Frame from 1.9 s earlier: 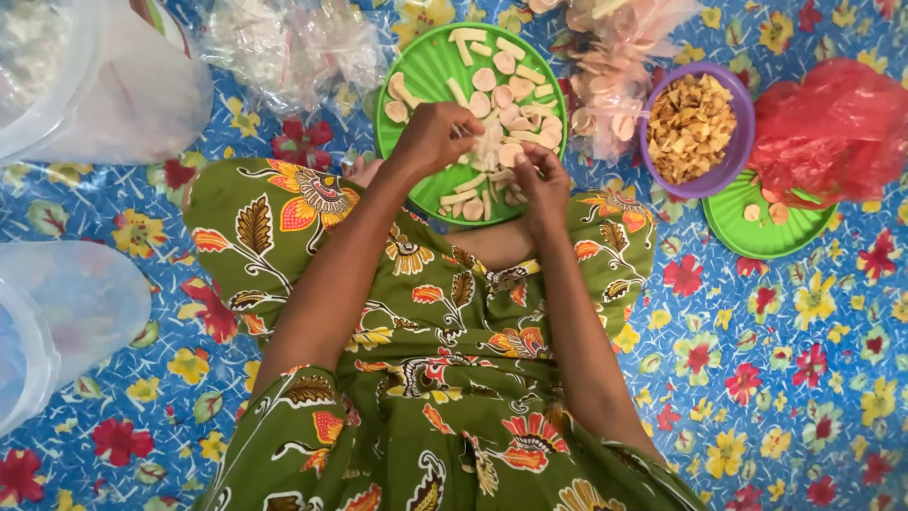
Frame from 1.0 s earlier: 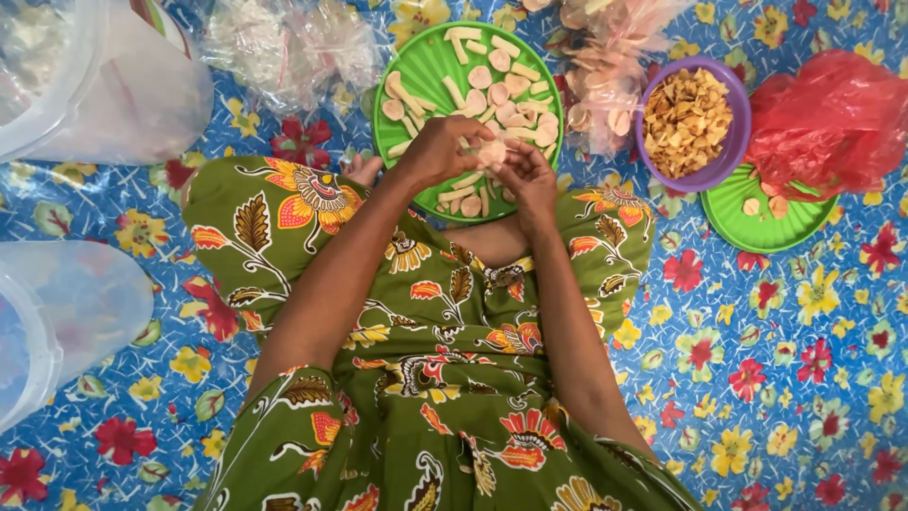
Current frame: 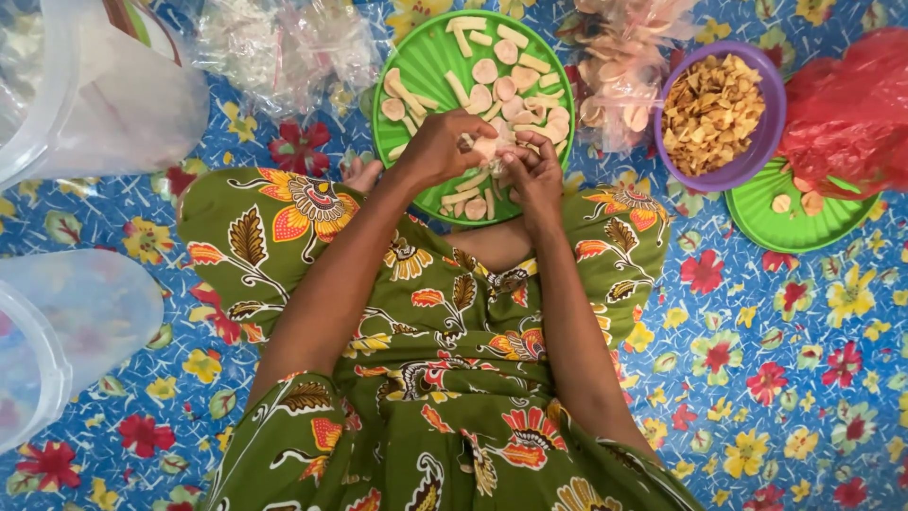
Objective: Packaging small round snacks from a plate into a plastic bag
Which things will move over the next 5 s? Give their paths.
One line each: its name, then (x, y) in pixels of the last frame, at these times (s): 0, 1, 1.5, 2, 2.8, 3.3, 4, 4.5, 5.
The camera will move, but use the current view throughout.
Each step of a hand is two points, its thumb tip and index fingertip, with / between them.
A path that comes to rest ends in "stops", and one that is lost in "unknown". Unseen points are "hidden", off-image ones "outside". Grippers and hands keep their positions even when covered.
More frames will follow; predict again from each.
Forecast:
small clear plastic bag: (494, 146) (482, 136) (487, 152) (491, 150) (491, 145) (492, 149) (453, 105) (461, 101) (469, 105)
left hand: (483, 162)/(494, 137) (468, 144)/(476, 120) (473, 159)/(485, 135) (481, 166)/(489, 133) (487, 155)/(504, 115) (472, 158)/(489, 137) (445, 112)/(449, 80) (464, 113)/(465, 89) (472, 114)/(474, 94)
right hand: (504, 155)/(521, 134) (477, 210)/(483, 198) (506, 169)/(517, 153) (500, 163)/(514, 146) (497, 157)/(509, 154) (509, 166)/(528, 148) (529, 143)/(532, 139) (531, 134)/(524, 107) (523, 125)/(521, 117)

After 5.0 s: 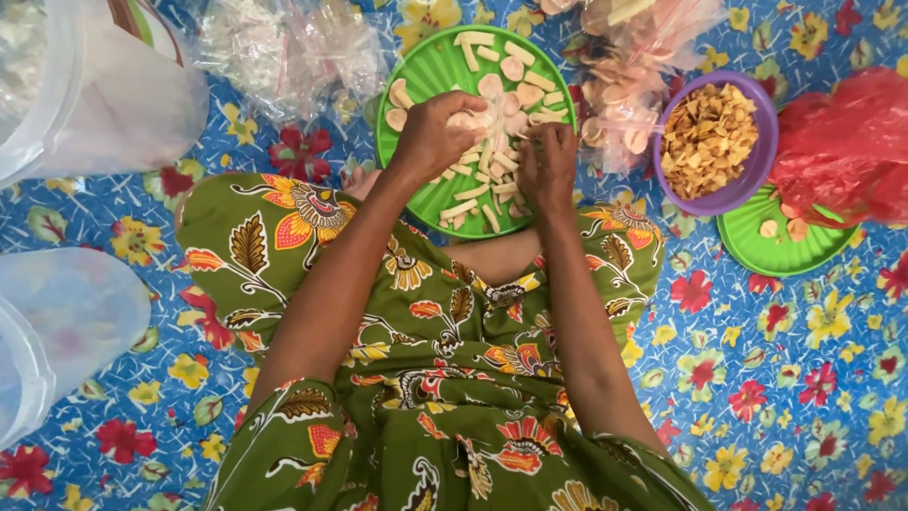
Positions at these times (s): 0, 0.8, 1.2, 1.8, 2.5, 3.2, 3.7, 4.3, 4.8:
small clear plastic bag: (480, 121) (494, 158) (497, 173) (491, 178) (494, 163) (493, 147) (553, 98) hidden hidden
left hand: (482, 130)/(485, 110) (488, 185)/(502, 131) (481, 178)/(485, 159) (494, 190)/(495, 180) (488, 158)/(479, 161) (480, 126)/(481, 116) (473, 119)/(473, 97) (343, 55)/(353, 38) (326, 67)/(333, 35)
right hand: (530, 142)/(529, 134) (505, 177)/(509, 167) (515, 179)/(517, 174) (494, 186)/(497, 182) (499, 172)/(503, 177) (511, 168)/(509, 169) (587, 98)/(590, 106) (597, 120)/(596, 115) (523, 171)/(523, 159)

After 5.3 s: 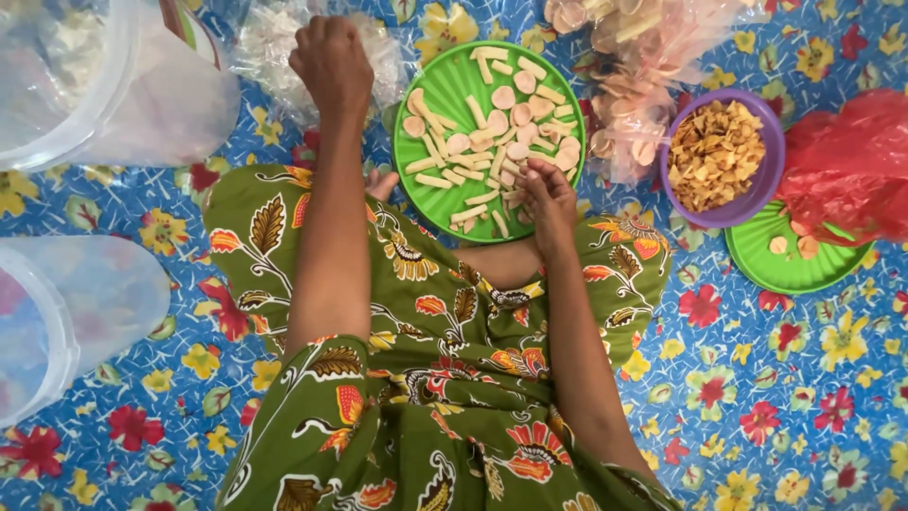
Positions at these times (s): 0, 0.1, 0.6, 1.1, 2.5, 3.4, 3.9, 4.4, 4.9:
small clear plastic bag: hidden (369, 49) (490, 194) (495, 182) (498, 174) (515, 178) (515, 179) (513, 175) (514, 165)
left hand: (351, 44)/(352, 38) (370, 28)/(372, 26) (491, 192)/(493, 172) (485, 169)/(480, 164) (496, 165)/(496, 161) (517, 187)/(512, 180) (509, 185)/(510, 185) (504, 189)/(507, 169) (509, 178)/(508, 159)
right hand: (529, 173)/(530, 163) (530, 174)/(531, 164) (500, 208)/(508, 181) (494, 216)/(511, 176) (515, 171)/(512, 168) (511, 185)/(509, 187) (511, 194)/(514, 193) (495, 202)/(510, 179) (512, 185)/(516, 174)

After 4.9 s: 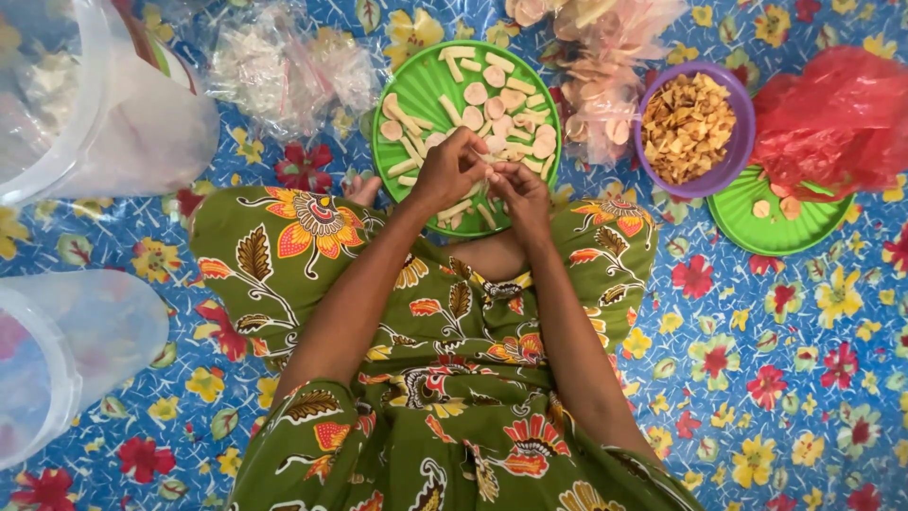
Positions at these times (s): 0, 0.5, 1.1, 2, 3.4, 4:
small clear plastic bag: (491, 156) (493, 149) (497, 156) (492, 170) (478, 133) (493, 161)
left hand: (487, 170)/(484, 151) (489, 161)/(489, 152) (491, 166)/(490, 163) (472, 170)/(478, 160) (476, 142)/(474, 122) (484, 171)/(488, 144)
right hand: (491, 177)/(494, 166) (489, 172)/(497, 158) (492, 175)/(507, 164) (508, 190)/(503, 182) (503, 144)/(499, 138) (512, 165)/(515, 156)

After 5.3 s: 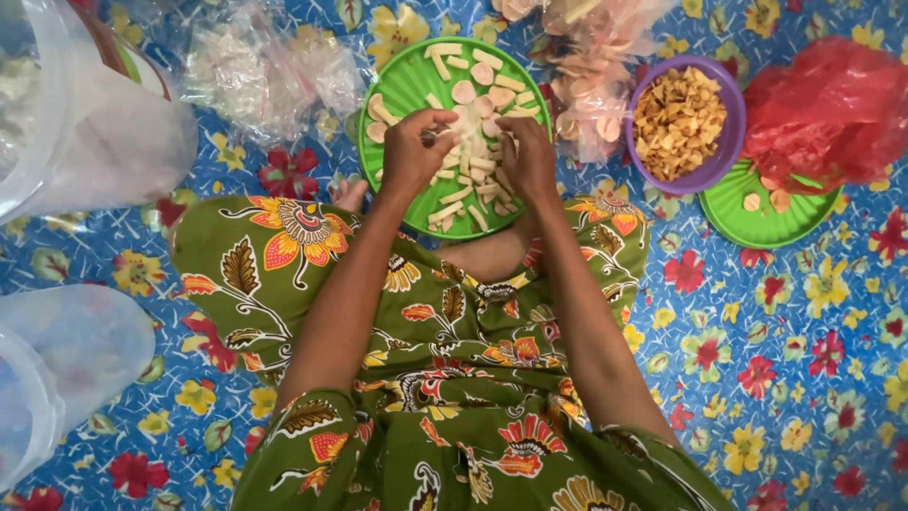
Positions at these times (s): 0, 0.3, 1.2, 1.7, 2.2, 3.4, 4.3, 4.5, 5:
small clear plastic bag: (470, 128) (469, 126) (483, 157) (484, 164) (479, 167) (470, 169) (479, 170) (476, 170) (469, 169)
left hand: (456, 137)/(456, 115) (460, 137)/(458, 115) (470, 157)/(472, 135) (470, 167)/(475, 144) (474, 178)/(482, 148) (470, 161)/(470, 154) (471, 170)/(467, 170) (472, 168)/(463, 170) (460, 152)/(457, 159)
right hand: (501, 138)/(496, 124) (491, 133)/(494, 114) (503, 163)/(510, 149) (502, 172)/(509, 157) (487, 177)/(503, 157) (480, 170)/(492, 150) (478, 187)/(481, 184) (480, 187)/(484, 186) (483, 180)/(488, 184)

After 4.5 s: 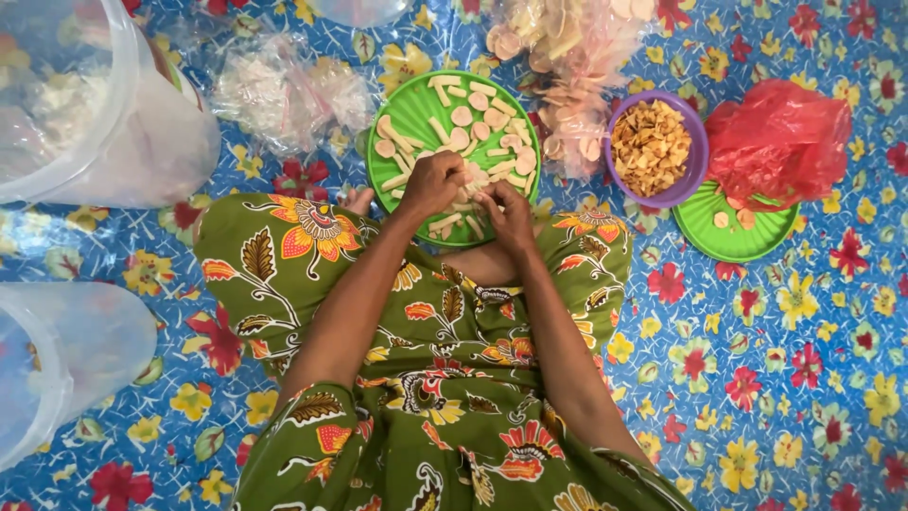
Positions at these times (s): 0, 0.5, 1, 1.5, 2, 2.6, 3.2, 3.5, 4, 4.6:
small clear plastic bag: (474, 179) (468, 178) (590, 24) hidden hidden hidden hidden hidden hidden hidden
small clear plastic bag: hidden hidden hidden hidden hidden hidden (375, 71) (438, 144) (463, 180) (470, 175)
left hand: (470, 177)/(462, 179) (459, 163)/(457, 170) (448, 128)/(446, 118) (453, 137)/(455, 126) (329, 78)/(333, 64) (342, 129)/(356, 96) (350, 64)/(350, 64) (420, 107)/(425, 110) (469, 160)/(461, 144) (428, 141)/(429, 139)
right hand: (478, 195)/(481, 194) (481, 187)/(485, 191) (583, 23)/(580, 40) (555, 80)/(555, 86) (497, 179)/(496, 171) (494, 183)/(493, 177) (491, 181)/(491, 174) (495, 169)/(485, 163) (487, 175)/(488, 173) (508, 175)/(507, 175)

